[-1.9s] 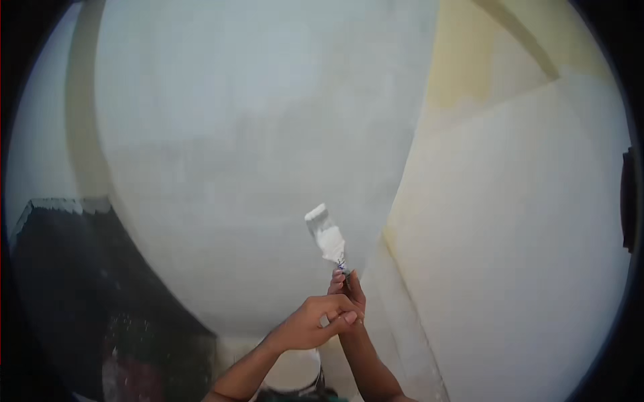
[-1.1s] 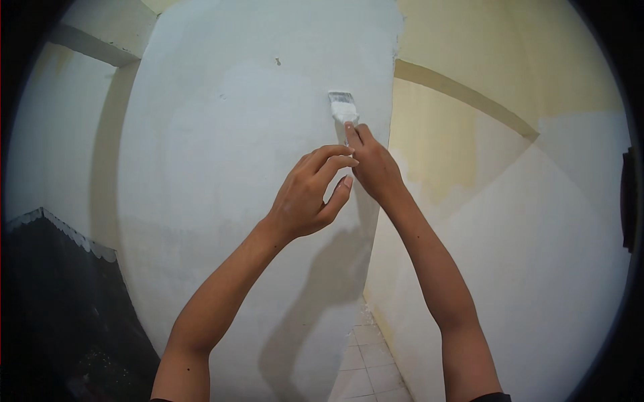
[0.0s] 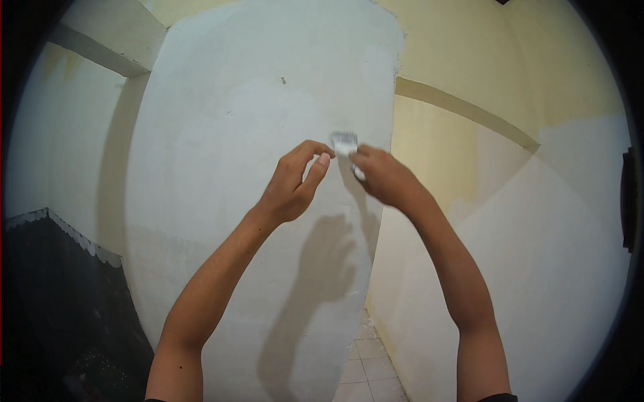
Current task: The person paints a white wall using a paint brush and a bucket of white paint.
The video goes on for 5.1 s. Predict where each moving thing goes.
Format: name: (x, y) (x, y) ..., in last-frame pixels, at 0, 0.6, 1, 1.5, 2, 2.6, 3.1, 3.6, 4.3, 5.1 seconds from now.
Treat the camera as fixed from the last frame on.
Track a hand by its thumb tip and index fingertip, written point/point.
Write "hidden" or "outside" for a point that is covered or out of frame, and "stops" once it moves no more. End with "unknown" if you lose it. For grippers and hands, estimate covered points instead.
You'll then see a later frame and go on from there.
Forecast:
paint brush with blue and white handle: (347, 151) (361, 124) (360, 130) (378, 142) (367, 123) (360, 149) (407, 155) (403, 141) (371, 153) (350, 118)
left hand: (323, 155)/(331, 155) (319, 142)/(332, 153) (313, 144)/(328, 157) (312, 149)/(327, 163) (309, 144)/(322, 160) (315, 152)/(330, 168) (322, 153)/(335, 171) (342, 161)/(352, 181) (339, 161)/(351, 178) (304, 139)/(317, 161)
right hand: (360, 173)/(355, 162) (380, 120)/(372, 130) (377, 127)/(373, 138) (393, 135)/(388, 147) (371, 133)/(371, 139) (367, 166)/(367, 159) (416, 152)/(411, 160) (407, 155)/(407, 148) (372, 186)/(370, 179) (357, 159)/(352, 149)

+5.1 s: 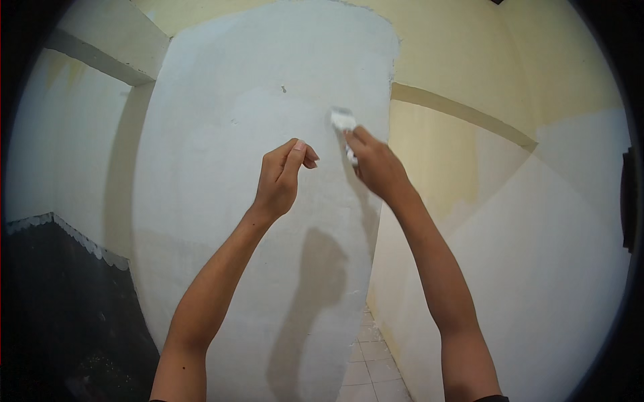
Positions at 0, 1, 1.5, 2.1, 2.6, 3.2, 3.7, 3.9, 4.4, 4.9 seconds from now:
paint brush with blue and white handle: (346, 126) (316, 129) (350, 94) (343, 108) (347, 114) (284, 391) outside outside outside outside
left hand: (303, 147)/(316, 166) (294, 115)/(303, 131) (292, 106)/(305, 123) unknown
right hand: (354, 164)/(349, 154) (317, 135)/(321, 134) (358, 114)/(353, 106) (352, 131)/(346, 121) (350, 135)/(343, 123) (294, 397)/(292, 395) outside outside outside outside

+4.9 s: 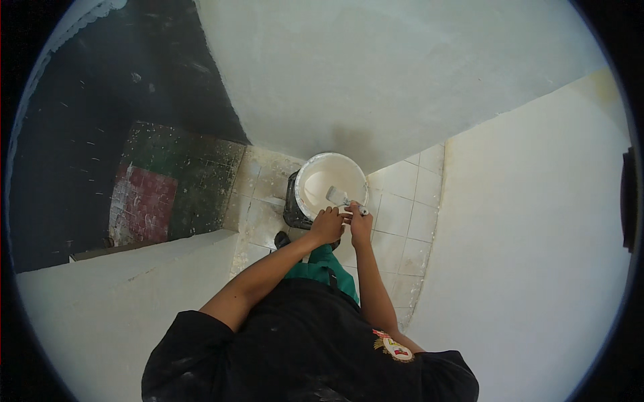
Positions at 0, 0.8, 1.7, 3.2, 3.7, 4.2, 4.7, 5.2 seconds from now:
paint brush with blue and white handle: (342, 199) (349, 200) (330, 201) (340, 199) (336, 197) (336, 193) (369, 156) outside
left hand: (344, 228)/(340, 219) (340, 224)/(331, 220) (326, 222)/(324, 219) (314, 202)/(315, 205) (319, 208)/(320, 211) (318, 214)/(320, 216) (357, 211)/(354, 214) (369, 15)/(389, 22)
right hand: (354, 203)/(350, 202) (360, 199)/(355, 199) (333, 198)/(329, 202) (338, 198)/(340, 196) (329, 205)/(331, 202) (356, 206)/(347, 206) (376, 189)/(367, 181) (393, 3)/outside

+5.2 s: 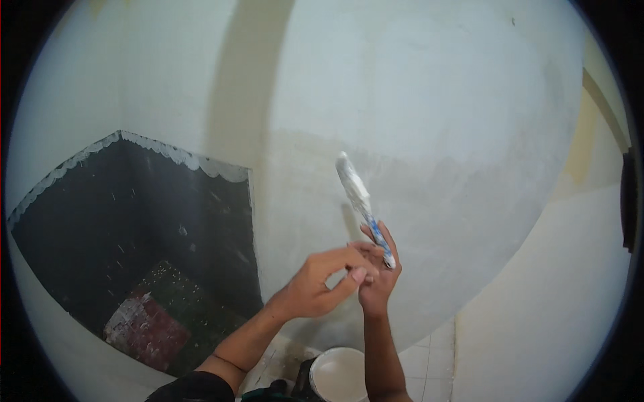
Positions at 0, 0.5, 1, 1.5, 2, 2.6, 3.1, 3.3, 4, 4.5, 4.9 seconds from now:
paint brush with blue and white handle: (361, 201) (280, 113) (263, 133) (263, 77) (258, 158) (272, 150) (300, 11) (280, 75) outside (256, 108) (274, 18)
left hand: (361, 275)/(370, 274) (255, 153)/(261, 139) (234, 156)/(241, 147) (212, 127)/(228, 123) (208, 128)/(226, 128) (225, 110)/(246, 112) (235, 41)/(257, 47) (225, 42)/(246, 48) (234, 15)/(255, 24) (225, 28)/(246, 35) (261, 3)/outside
right hand: (378, 250)/(378, 226) (284, 155)/(279, 130) (267, 168)/(260, 153) (271, 87)/(271, 82) (264, 165)/(260, 157) (280, 172)/(275, 163) (307, 30)/(301, 24) (286, 101)/(284, 96) outside (265, 116)/(267, 113) (272, 4)/(272, 4)

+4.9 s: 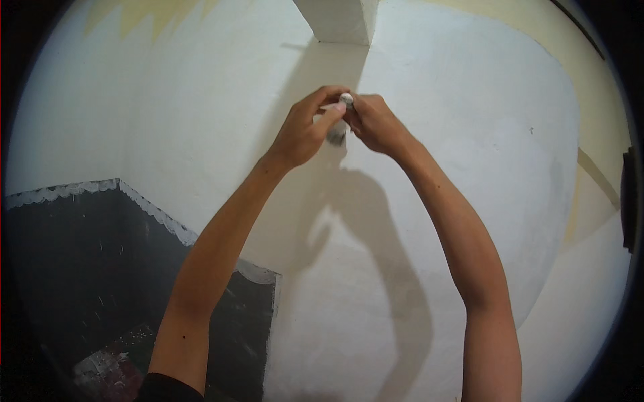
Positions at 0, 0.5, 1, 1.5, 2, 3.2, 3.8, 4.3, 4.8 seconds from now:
paint brush with blue and white handle: (339, 123) (341, 123) (342, 120) (317, 170) (299, 310) outside outside outside outside
left hand: (341, 107)/(351, 98) (347, 96)/(351, 106) (349, 89)/(356, 86) (295, 127)/(321, 128) (278, 316)/(304, 322) outside outside outside outside
right hand: (342, 106)/(337, 104) (332, 148)/(334, 148) (343, 105)/(338, 103) (311, 201)/(310, 193) (307, 326)/(306, 320) outside outside outside outside

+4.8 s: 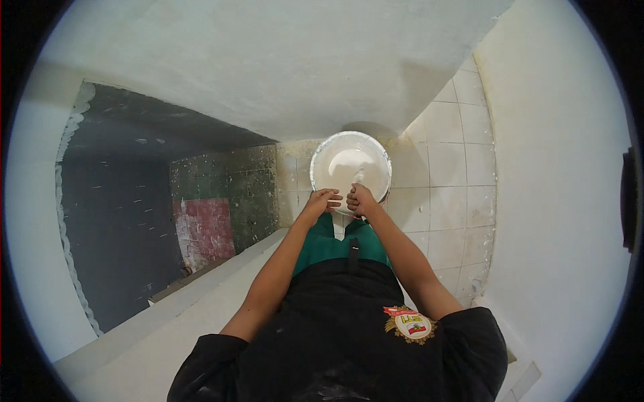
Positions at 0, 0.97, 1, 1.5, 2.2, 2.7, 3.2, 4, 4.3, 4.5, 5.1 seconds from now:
paint brush with blue and white handle: (358, 179) (341, 179) (341, 179) (346, 175) (291, 100) (125, 14) hidden hidden hidden hidden hidden
left hand: (332, 191)/(339, 192) (347, 189)/(350, 196) (348, 190)/(350, 197) (344, 187)/(347, 195) (301, 133)/(299, 128) (137, 69)/(143, 58) unknown
right hand: (352, 181)/(354, 189) (344, 198)/(350, 206) (345, 201)/(352, 205) (347, 198)/(349, 206) (317, 145)/(306, 136) (171, 79)/(171, 67) unknown

